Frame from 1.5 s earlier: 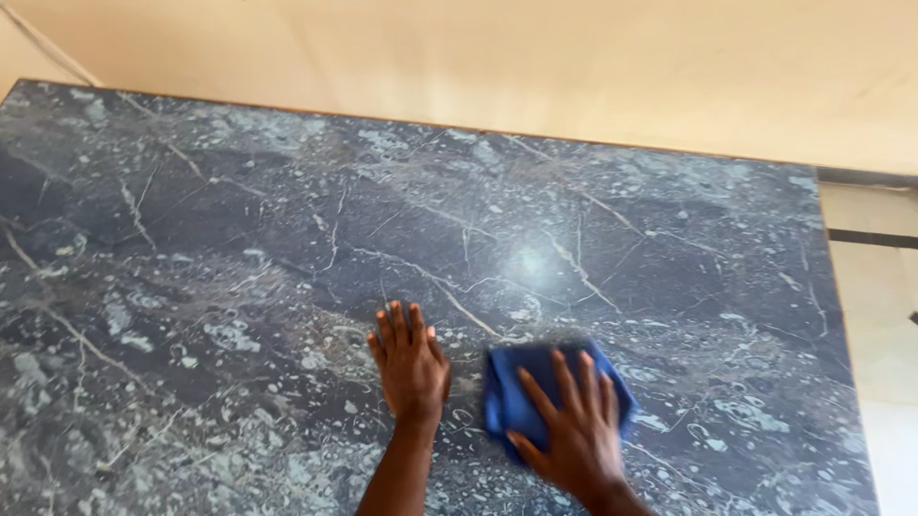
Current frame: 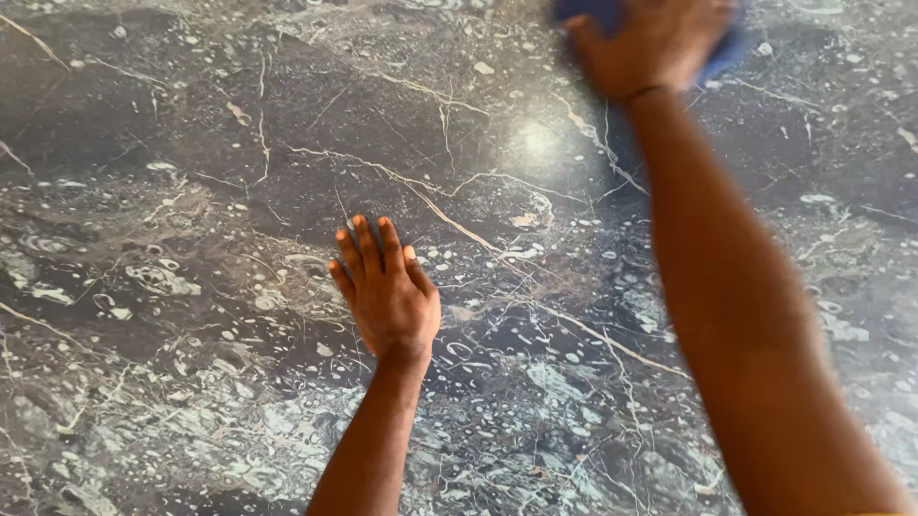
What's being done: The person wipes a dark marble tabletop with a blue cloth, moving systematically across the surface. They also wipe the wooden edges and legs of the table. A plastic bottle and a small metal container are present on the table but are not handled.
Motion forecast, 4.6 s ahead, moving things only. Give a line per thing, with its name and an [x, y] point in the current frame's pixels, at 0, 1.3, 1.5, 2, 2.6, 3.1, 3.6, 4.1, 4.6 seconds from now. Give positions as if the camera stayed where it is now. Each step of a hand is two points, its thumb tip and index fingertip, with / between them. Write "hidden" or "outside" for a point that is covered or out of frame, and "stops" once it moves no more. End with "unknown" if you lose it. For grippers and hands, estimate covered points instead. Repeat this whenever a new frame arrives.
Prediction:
blue cloth: [648, 22] outside outside outside outside outside outside outside outside
left hand: [408, 250]/[380, 217] outside/[451, 488] outside outside outside outside outside outside outside
right hand: [578, 25]/outside outside outside outside outside outside outside outside outside

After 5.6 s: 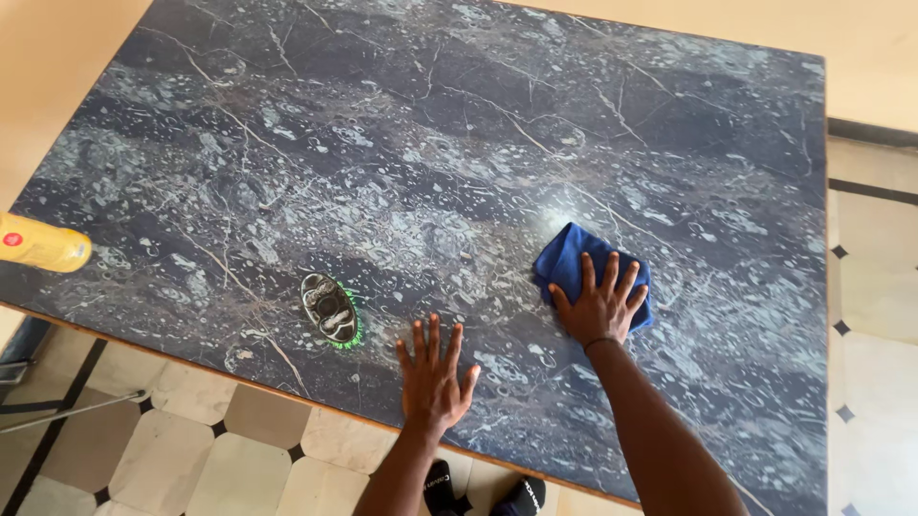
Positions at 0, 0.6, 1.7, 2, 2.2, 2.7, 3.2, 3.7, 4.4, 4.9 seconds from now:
blue cloth: [592, 280] [586, 335] [557, 340] [581, 374] [698, 363] [632, 430] [771, 460] [731, 392] [787, 202] [698, 70]
left hand: [477, 365]/[454, 323] [467, 358]/[450, 322] [463, 359]/[452, 326] [466, 356]/[455, 323] [465, 355]/[454, 322] [467, 354]/[456, 320] [462, 353]/[450, 323] [561, 326]/[545, 295] [658, 210]/[629, 187] [647, 214]/[623, 189]
right hand: [552, 286]/[587, 254] [546, 359]/[576, 312] [521, 361]/[548, 318] [542, 401]/[564, 349] [647, 367]/[691, 336] [588, 457]/[618, 407] [711, 453]/[767, 429] [673, 388]/[727, 354] [740, 204]/[789, 179] [664, 91]/[683, 58]

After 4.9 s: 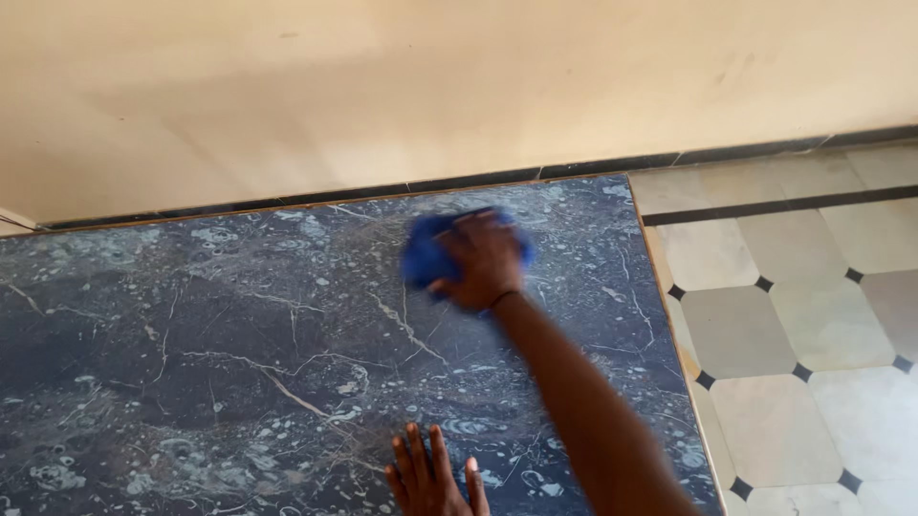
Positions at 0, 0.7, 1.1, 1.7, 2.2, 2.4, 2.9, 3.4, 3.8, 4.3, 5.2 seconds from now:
blue cloth: [466, 251] [553, 292] [599, 515] outside outside outside outside outside outside [225, 298] [369, 277]
left hand: [468, 457]/[429, 429] [465, 461]/[422, 431] [439, 504]/[410, 457] outside outside outside outside outside outside [96, 484]/[74, 445] [111, 479]/[97, 442]
right hand: [433, 292]/[447, 239] [514, 316]/[537, 269] outside/[584, 485] outside outside outside outside outside outside [190, 315]/[223, 273] [331, 284]/[374, 249]

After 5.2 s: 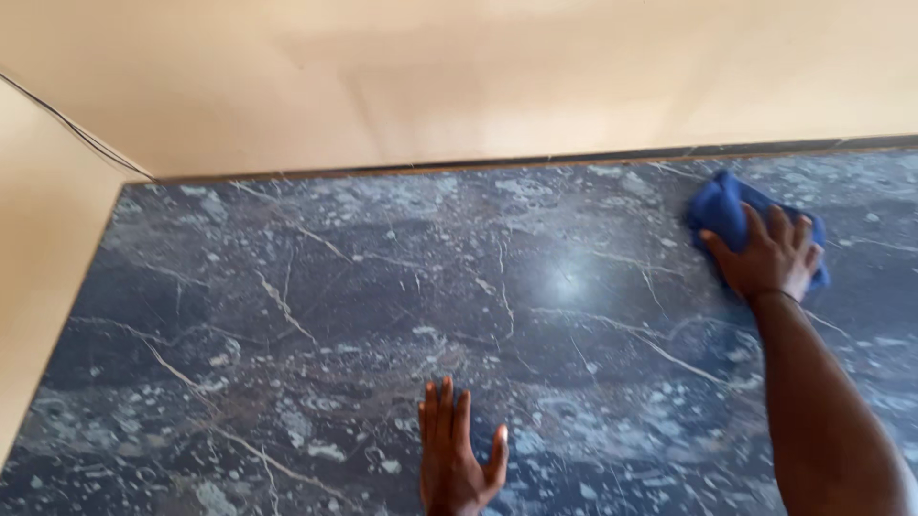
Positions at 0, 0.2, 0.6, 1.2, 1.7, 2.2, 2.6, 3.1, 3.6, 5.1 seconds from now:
blue cloth: [755, 232] [734, 312] [555, 408] outside outside outside outside outside outside outside
left hand: [499, 427]/[460, 389] [497, 427]/[457, 389] outside/[395, 472] outside outside outside outside outside outside outside
right hand: [700, 238]/[745, 204] [674, 315]/[728, 283] [520, 474]/[545, 413] outside outside outside outside outside outside outside

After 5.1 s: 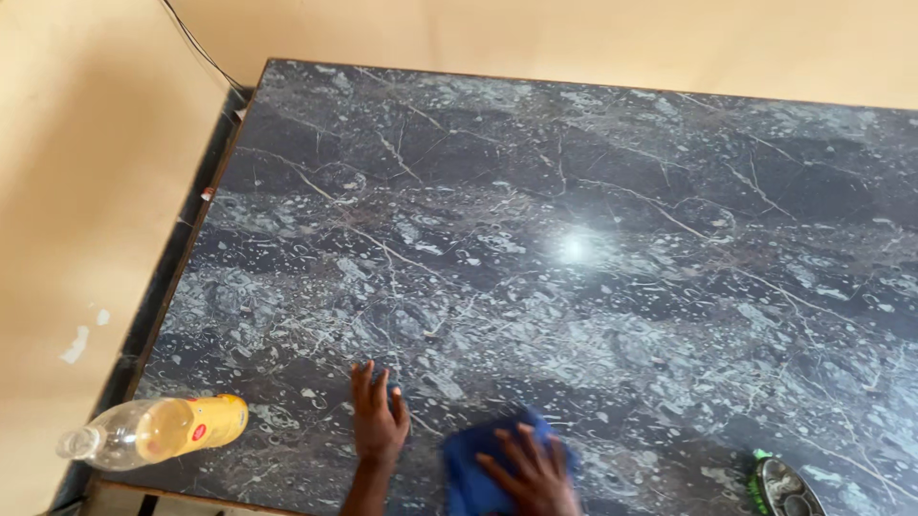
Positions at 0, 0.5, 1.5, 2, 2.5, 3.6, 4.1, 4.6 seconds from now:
blue cloth: [505, 466] [512, 328] [426, 391] stops
oval scrub brush with green bristles: [783, 490] [783, 490] [717, 385] [834, 282] [701, 190] [655, 84] [723, 86] [658, 200]
left hand: [398, 387]/[387, 368] [391, 361]/[376, 338] [563, 348]/[549, 322] [554, 293]/[542, 271] [538, 242]/[526, 224] [549, 216]/[540, 192] stops
right hand: [486, 504]/[482, 452] [468, 347]/[502, 310] [688, 399]/[700, 384] [797, 266]/[827, 258] [680, 194]/[695, 172] [637, 88]/[650, 73] [700, 89]/[710, 77] unknown

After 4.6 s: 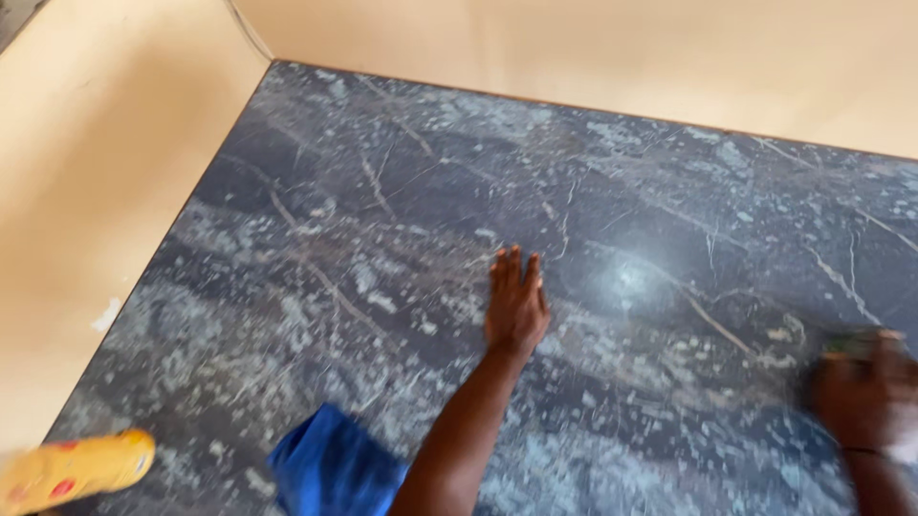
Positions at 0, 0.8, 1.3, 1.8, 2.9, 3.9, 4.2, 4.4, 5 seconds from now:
blue cloth: [336, 467] [336, 467] [336, 467] [336, 467] [306, 505] [262, 392] [260, 423] [190, 468] [228, 467]
oval scrub brush with green bristles: [686, 297] outside outside outside outside stops
left hand: [537, 281]/[531, 251] outside outside outside [282, 445]/[287, 443] [57, 375]/[70, 377] [86, 390]/[83, 393] [101, 405]/[104, 393] [162, 453]/[176, 420]

